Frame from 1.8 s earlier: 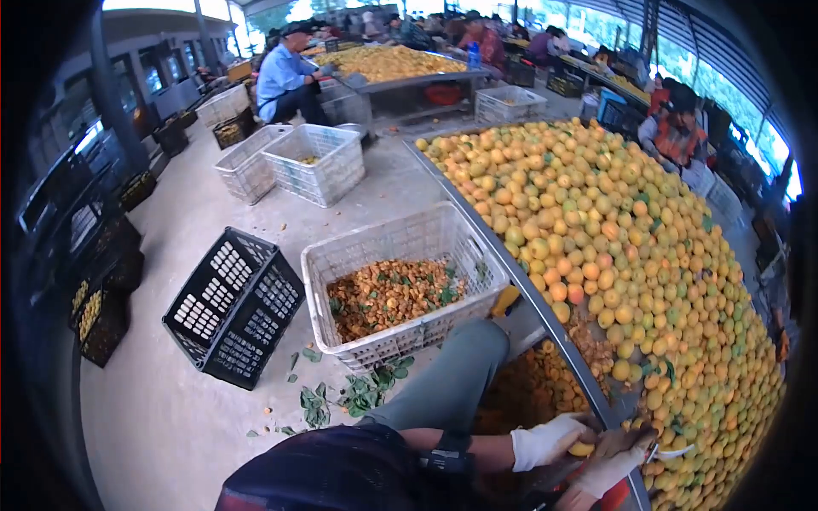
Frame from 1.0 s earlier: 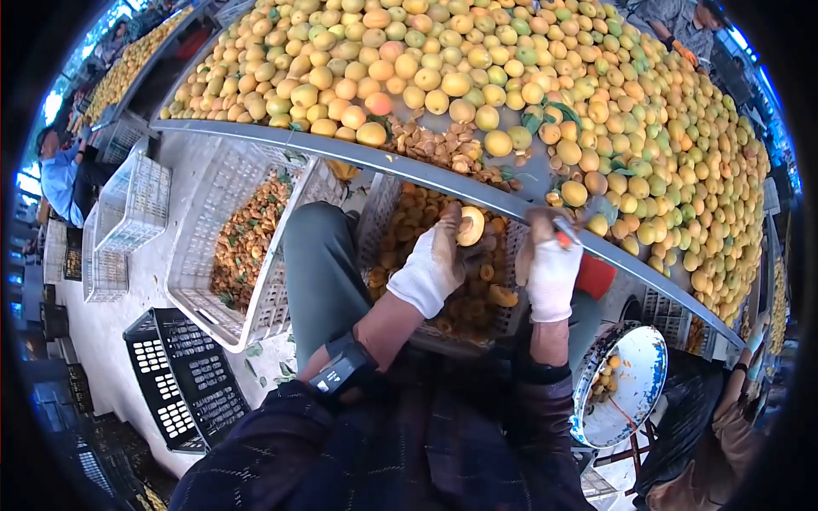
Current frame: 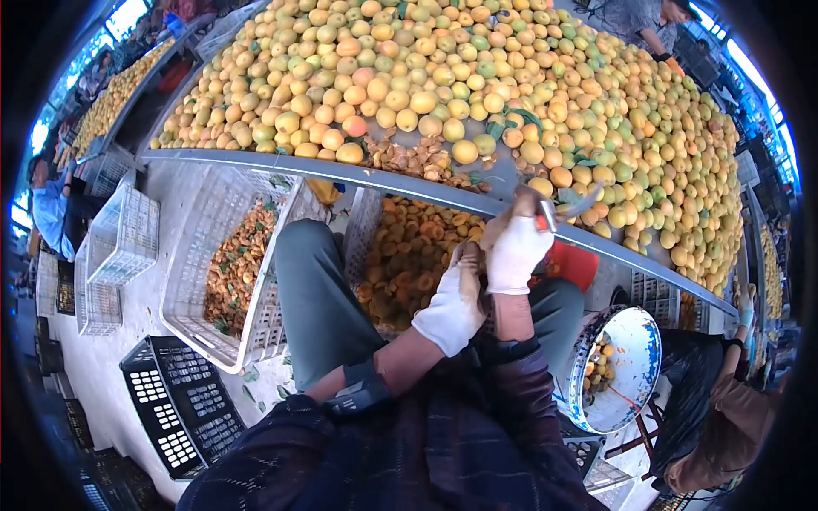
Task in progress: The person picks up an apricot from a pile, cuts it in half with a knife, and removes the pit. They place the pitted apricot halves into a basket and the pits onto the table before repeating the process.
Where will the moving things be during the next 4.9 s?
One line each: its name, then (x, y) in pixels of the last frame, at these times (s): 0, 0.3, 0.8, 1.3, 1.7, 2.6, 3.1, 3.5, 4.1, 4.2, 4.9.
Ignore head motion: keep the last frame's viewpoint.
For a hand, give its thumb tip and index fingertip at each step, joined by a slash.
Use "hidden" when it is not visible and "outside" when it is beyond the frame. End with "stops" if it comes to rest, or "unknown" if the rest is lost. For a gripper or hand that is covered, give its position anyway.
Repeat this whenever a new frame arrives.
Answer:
curved knife with red handle: (547, 217) (573, 242) (587, 253) (588, 236) (533, 275) (548, 237) (522, 272) (521, 273) (525, 278) (526, 282) (544, 289)
yellow apricot: (476, 259) (488, 260) (497, 265) (484, 261) (507, 274) hidden hidden hidden hidden hidden hidden
yellow apricot: (465, 151) (465, 151) (465, 151) (465, 151) (465, 151) (525, 213) (499, 223) (505, 238) (521, 253) (521, 259) (539, 271)
left hand: (487, 257)/(491, 250) (485, 248)/(500, 249) (481, 243)/(497, 247) (484, 267)/(485, 246) (433, 169)/(437, 136) (521, 212)/(534, 200) (480, 208)/(504, 220) (487, 223)/(517, 237) (509, 242)/(522, 241) (517, 254)/(515, 238) (537, 286)/(543, 254)
right hand: (526, 193)/(522, 193) (559, 210)/(547, 209) (573, 221)/(558, 212) (566, 213)/(558, 209) (513, 267)/(514, 255) (509, 245)/(526, 200) (512, 284)/(524, 262) (510, 287)/(521, 274) (520, 290)/(531, 274) (523, 295)/(531, 273) (538, 298)/(517, 290)

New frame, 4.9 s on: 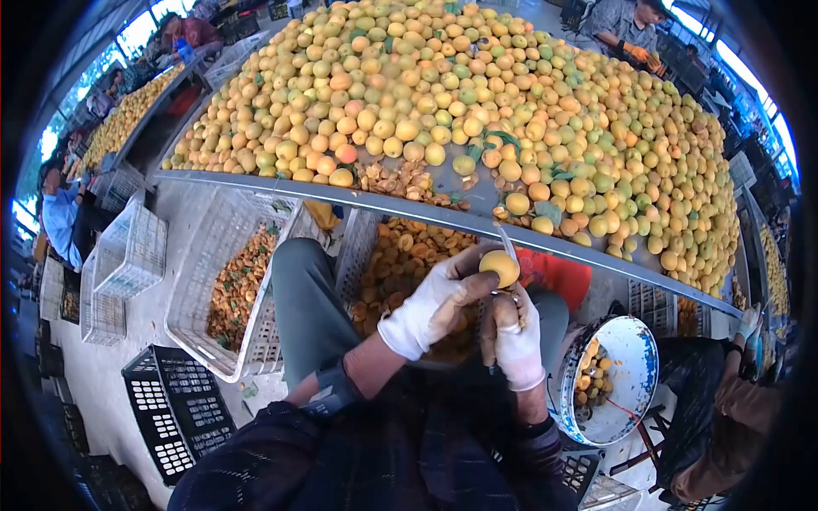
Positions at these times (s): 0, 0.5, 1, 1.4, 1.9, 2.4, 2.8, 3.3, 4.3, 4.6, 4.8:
curved knife with red handle: (510, 289) (509, 308) (603, 272) (599, 266) (570, 252) (559, 262) (562, 257) (562, 246) (502, 262) (523, 266) (489, 304)
yellow apricot: (498, 268) (496, 284) (490, 289) (490, 296) (495, 307) (473, 284) (472, 276) (483, 280) (479, 258) (490, 267) hidden
left hand: (496, 282)/(507, 256) (491, 287)/(507, 274) (487, 282)/(504, 280) (482, 263)/(507, 288) (492, 277)/(507, 293) (479, 263)/(480, 238) (440, 239)/(470, 255) (467, 256)/(481, 256) (474, 264)/(475, 267) (466, 228)/(467, 222) (431, 161)/(426, 134)
right hand: (501, 295)/(486, 292) (499, 315)/(490, 308) (605, 270)/(566, 263) (597, 249)/(579, 228) (594, 242)/(562, 227) (569, 239)/(542, 262) (560, 237)/(538, 255) (550, 217)/(542, 222) (486, 258)/(499, 248) (502, 259)/(492, 265) (470, 306)/(479, 287)

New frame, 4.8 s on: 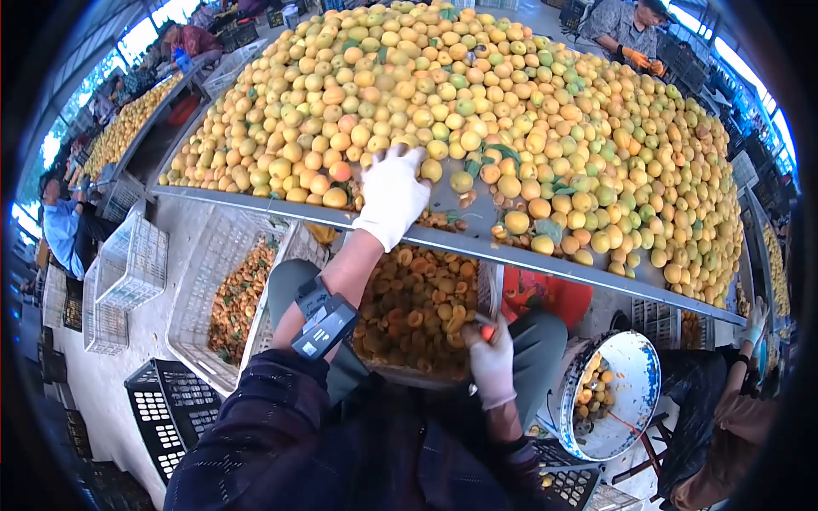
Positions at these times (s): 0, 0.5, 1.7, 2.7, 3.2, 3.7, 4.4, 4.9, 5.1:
curved knife with red handle: (486, 328) (501, 318) (482, 317) (487, 319) (490, 330) (499, 349) (623, 328) (563, 302) (564, 278)
greenish-yellow apricot: (461, 181) (457, 168) (467, 278) (473, 293) (475, 313) (486, 325) (476, 335) (479, 333) (481, 330)
left hand: (425, 182)/(420, 152) (478, 185)/(467, 180) (442, 268)/(474, 269) (466, 300)/(475, 277) (474, 333)/(486, 303) (480, 341)/(494, 316) (467, 302)/(496, 324) (465, 297)/(494, 320) (474, 299)/(498, 319)
right hand: (466, 330)/(476, 310) (486, 313)/(492, 297) (471, 328)/(485, 306) (474, 332)/(485, 316) (478, 339)/(479, 332) (488, 354)/(481, 343) (645, 319)/(607, 287) (554, 296)/(536, 268) (590, 269)/(553, 251)

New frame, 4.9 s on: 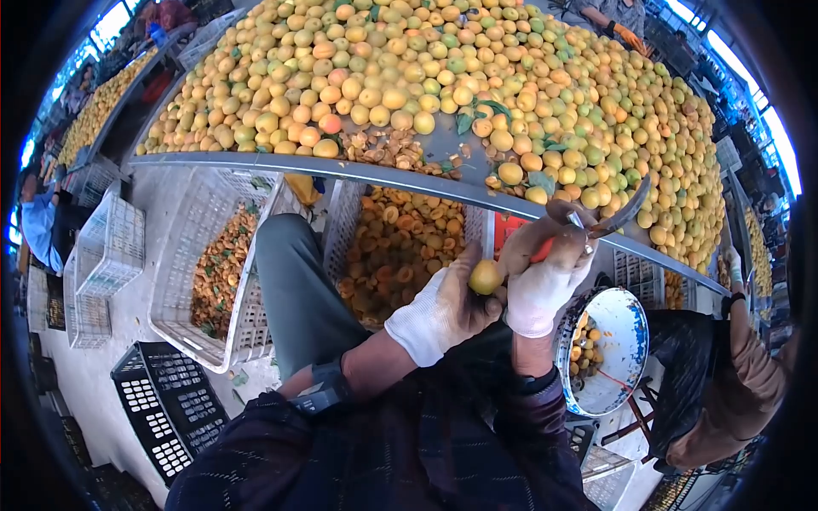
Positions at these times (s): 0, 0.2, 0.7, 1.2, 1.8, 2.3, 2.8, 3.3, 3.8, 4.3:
curved knife with red handle: (578, 234) (570, 218) (552, 224) (538, 209) (570, 228) (556, 226) (532, 236) (483, 274) (488, 224) (505, 251)
greenish-yellow apricot: (486, 276) (490, 271) (464, 263) (469, 254) (479, 260) (469, 261) (489, 237) hidden hidden hidden
yellow-orange apricot: hidden hidden hidden hidden hidden hidden hidden hidden (446, 159) (477, 216)
left hand: (469, 241)/(499, 263) (481, 240)/(504, 261) (460, 228)/(476, 237) (444, 212)/(468, 228) (461, 233)/(469, 232) (459, 230)/(475, 255) (446, 250)/(467, 219) (395, 99)/(397, 79) (421, 147)/(452, 159) (454, 197)/(492, 208)
right hand: (571, 226)/(549, 203) (594, 210)/(559, 192) (536, 203)/(510, 223) (503, 194)/(508, 190) (546, 198)/(535, 197) (556, 197)/(532, 213) (498, 237)/(494, 237) (461, 275)/(464, 268) (482, 234)/(477, 224) (501, 262)/(494, 239)

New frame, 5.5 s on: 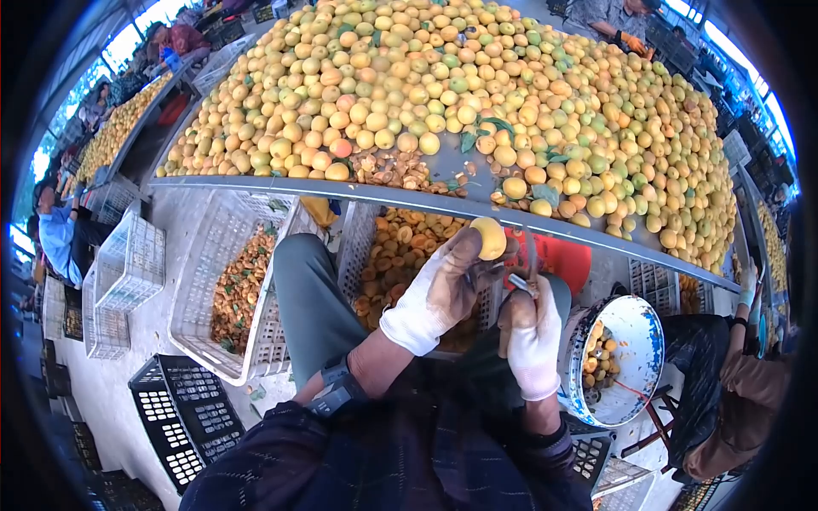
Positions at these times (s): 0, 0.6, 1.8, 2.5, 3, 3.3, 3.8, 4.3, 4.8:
curved knife with red handle: (524, 284) (516, 295) (528, 293) (521, 310) (509, 317) (500, 321) (611, 255) (575, 246) (562, 238)
yellow-orange apricot: (487, 239) (504, 256) (521, 274) (507, 283) (474, 290) (461, 300) (489, 299) (491, 299) (473, 283)
left hand: (468, 236)/(498, 225) (486, 252)/(517, 250) (505, 282)/(522, 267) (505, 290)/(521, 274) (476, 311)/(486, 286) (462, 315)/(471, 296) (479, 270)/(506, 290) (485, 275)/(502, 285) (471, 264)/(480, 250)
right hand: (518, 292)/(520, 276) (511, 301)/(516, 287) (524, 302)/(507, 303) (512, 314)/(506, 303) (488, 336)/(492, 321) (482, 338)/(489, 324) (608, 235)/(574, 218) (597, 229)/(557, 227) (544, 216)/(519, 215)

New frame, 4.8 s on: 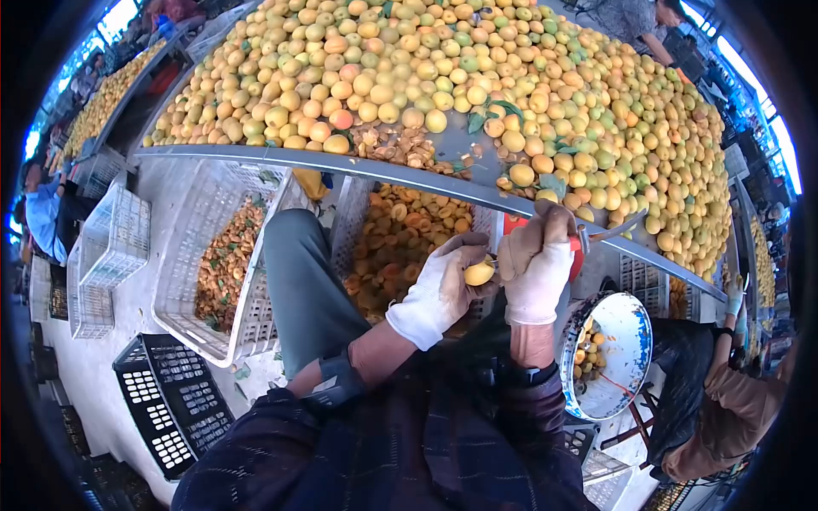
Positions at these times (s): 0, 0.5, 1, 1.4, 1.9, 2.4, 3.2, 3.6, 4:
curved knife with red handle: (579, 236) (594, 252) (563, 230) (564, 241) (590, 248) (579, 273) (541, 229) (565, 243) (559, 238)
yellow-orange apricot: (479, 272) (484, 262) (485, 285) (483, 270) (482, 266) (481, 286) (466, 251) (471, 257) (483, 260)
left hand: (479, 252)/(489, 237) (476, 235)/(493, 237) (485, 267)/(493, 254) (484, 244)/(489, 234) (478, 243)/(501, 246) (466, 262)/(485, 264) (452, 227)/(474, 233) (459, 234)/(476, 241) (478, 240)/(484, 241)
right hand: (564, 212)/(537, 207) (578, 211)/(554, 199) (549, 204)/(535, 230) (547, 212)/(531, 217) (586, 219)/(564, 203) (566, 239)/(545, 235) (523, 206)/(517, 210) (549, 212)/(533, 207) (545, 208)/(532, 217)

